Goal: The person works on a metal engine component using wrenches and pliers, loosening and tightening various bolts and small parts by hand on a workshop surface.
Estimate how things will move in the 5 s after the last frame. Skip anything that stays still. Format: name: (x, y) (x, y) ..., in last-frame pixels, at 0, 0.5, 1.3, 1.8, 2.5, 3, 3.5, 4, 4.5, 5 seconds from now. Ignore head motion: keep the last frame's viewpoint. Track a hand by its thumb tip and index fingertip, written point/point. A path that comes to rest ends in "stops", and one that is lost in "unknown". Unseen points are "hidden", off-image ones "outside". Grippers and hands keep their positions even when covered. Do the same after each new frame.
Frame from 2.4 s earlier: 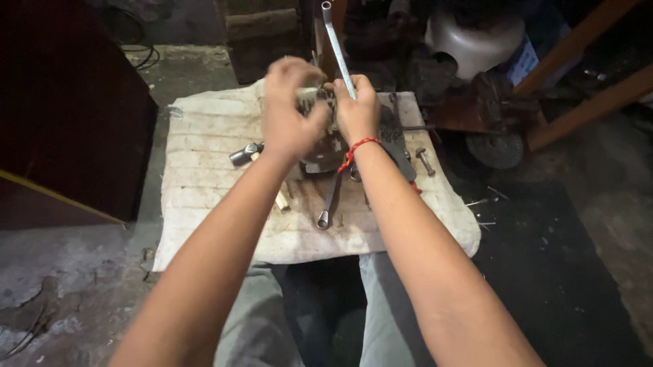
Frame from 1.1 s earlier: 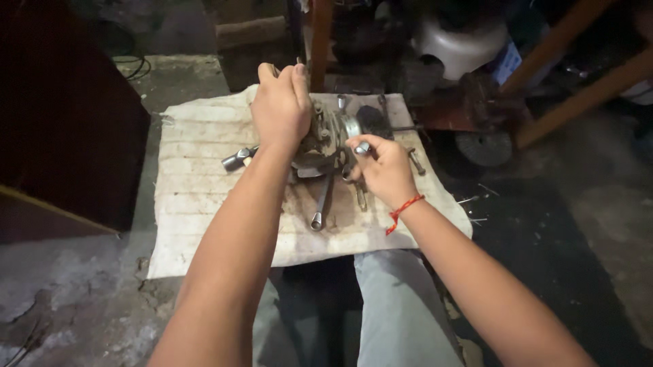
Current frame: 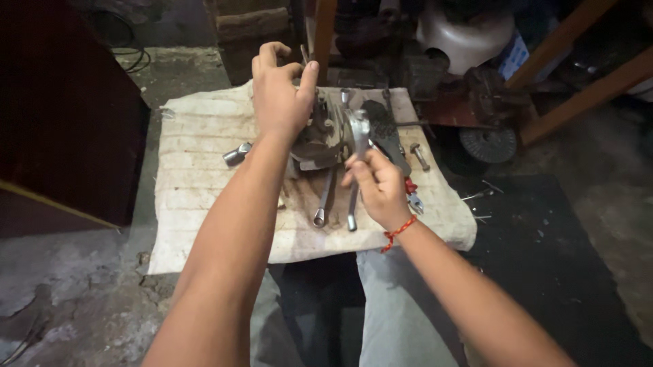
silver double-ended ring wrench: (357, 171) (323, 179) (323, 183) (339, 181) (349, 68) (375, 94) (336, 186) (354, 175) (365, 67) (357, 178)
left hand: (315, 65)/(304, 75) (319, 65)/(303, 79) (330, 79)/(306, 75) (321, 81)/(307, 75) (324, 71)/(301, 75) (316, 73)/(302, 75) (323, 70)/(302, 69) (322, 75)/(303, 73) (321, 72)/(302, 75) (321, 68)/(302, 74)
right hand: (357, 165)/(350, 167) (325, 150)/(316, 155) (322, 154)/(314, 158) (329, 152)/(321, 156) (347, 92)/(338, 84) (362, 100)/(358, 94) (332, 152)/(326, 157) (334, 142)/(327, 152) (347, 95)/(341, 92) (343, 142)/(341, 154)

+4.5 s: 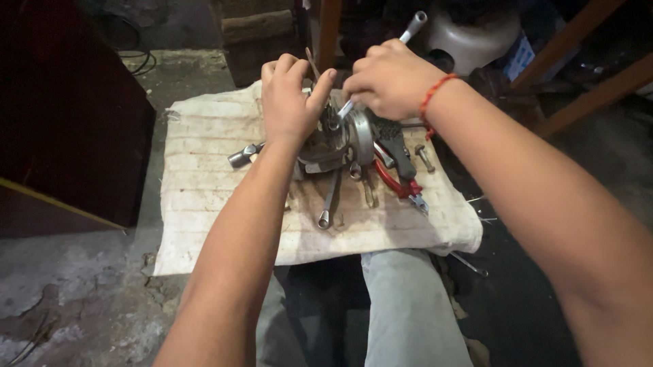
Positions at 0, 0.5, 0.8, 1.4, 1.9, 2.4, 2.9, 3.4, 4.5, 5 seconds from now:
silver double-ended ring wrench: (377, 69) (367, 180) (341, 186) (348, 183) (380, 160) (399, 109) (350, 69) (329, 68) (335, 104) (325, 129)
left hand: (332, 74)/(312, 77) (332, 70)/(313, 76) (333, 70)/(314, 76) (332, 89)/(315, 75) (326, 90)/(314, 72) (328, 92)/(314, 76) (337, 79)/(314, 78) (328, 70)/(310, 74) (324, 62)/(311, 65) (330, 80)/(312, 62)
right hand: (358, 97)/(352, 95) (353, 145)/(351, 156) (339, 143)/(334, 155) (340, 142)/(336, 152) (360, 143)/(363, 162) (436, 96)/(434, 97) (344, 54)/(340, 60) (334, 61)/(323, 74) (334, 129)/(343, 120) (341, 133)/(338, 123)

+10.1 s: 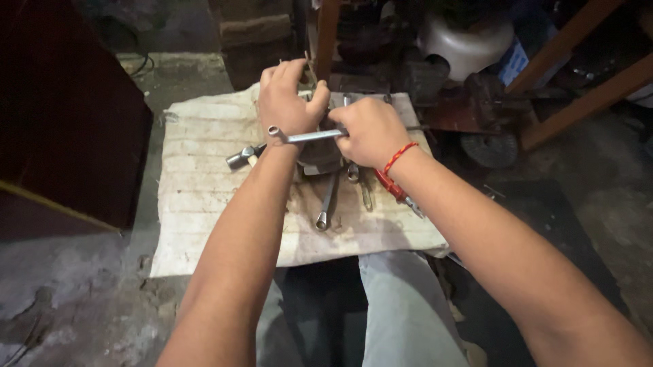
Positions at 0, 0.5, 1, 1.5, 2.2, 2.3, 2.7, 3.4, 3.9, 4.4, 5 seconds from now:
silver double-ended ring wrench: (320, 135) (320, 132) (330, 135) (331, 135) (410, 116) (438, 135) (442, 167) (416, 170) (428, 168) stops
left hand: (323, 84)/(307, 62) (323, 83)/(308, 60) (325, 85)/(311, 65) (325, 86)/(309, 66) (325, 87)/(310, 68) (324, 86)/(309, 66) (324, 84)/(311, 67) (323, 84)/(308, 68) (312, 68)/(304, 56) (310, 70)/(289, 52) (301, 69)/(288, 52)
right hand: (344, 135)/(334, 125) (340, 134)/(339, 127) (345, 136)/(338, 125) (339, 138)/(340, 128) (394, 123)/(397, 111) (421, 143)/(428, 135) (428, 171)/(435, 164) (418, 177)/(419, 166) (327, 137)/(337, 73) (309, 79)/(312, 78) (306, 70)/(308, 62)

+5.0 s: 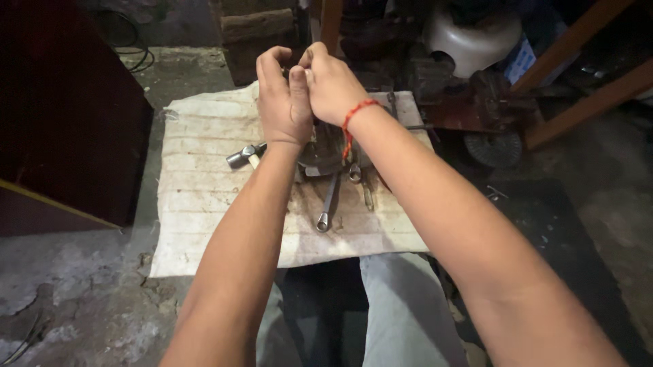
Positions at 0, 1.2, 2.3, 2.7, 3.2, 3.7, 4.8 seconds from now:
flat brown metal bracket with hole: hidden (325, 69) (333, 76) (338, 65) (335, 70) (435, 112) hidden
left hand: (299, 68)/(286, 50) (333, 84)/(319, 88) (327, 60)/(319, 69) (338, 77)/(329, 83) (336, 84)/(327, 90) (339, 84)/(326, 90) (307, 79)/(284, 41)
right hand: (305, 68)/(307, 60) (336, 74)/(319, 75) (349, 83)/(329, 80) (355, 79)/(333, 86) (350, 79)/(336, 73) (438, 108)/(439, 107) (422, 173)/(433, 161)

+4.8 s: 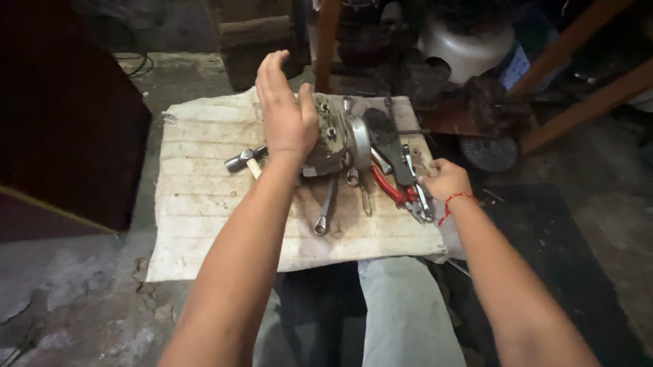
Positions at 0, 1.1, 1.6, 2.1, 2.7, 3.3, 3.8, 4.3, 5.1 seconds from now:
silver double-ended ring wrench: (417, 182) (424, 179) (449, 160) (369, 151) (320, 140) (347, 52) (319, 71) (331, 70) (340, 72)
left hand: (305, 87)/(283, 51) (290, 75)/(285, 65) (291, 75)/(301, 88) (288, 78)/(300, 91) (291, 73)/(299, 87) (289, 74)/(301, 86) (291, 78)/(301, 88) (325, 151)/(307, 112) (331, 147)/(331, 146)
right hand: (421, 180)/(432, 169) (428, 189)/(426, 179) (447, 154)/(430, 170) (339, 175)/(351, 165) (312, 151)/(325, 143) (325, 77)/(336, 81) (324, 80)/(327, 92) (328, 77)/(331, 85) (330, 75)/(332, 88)

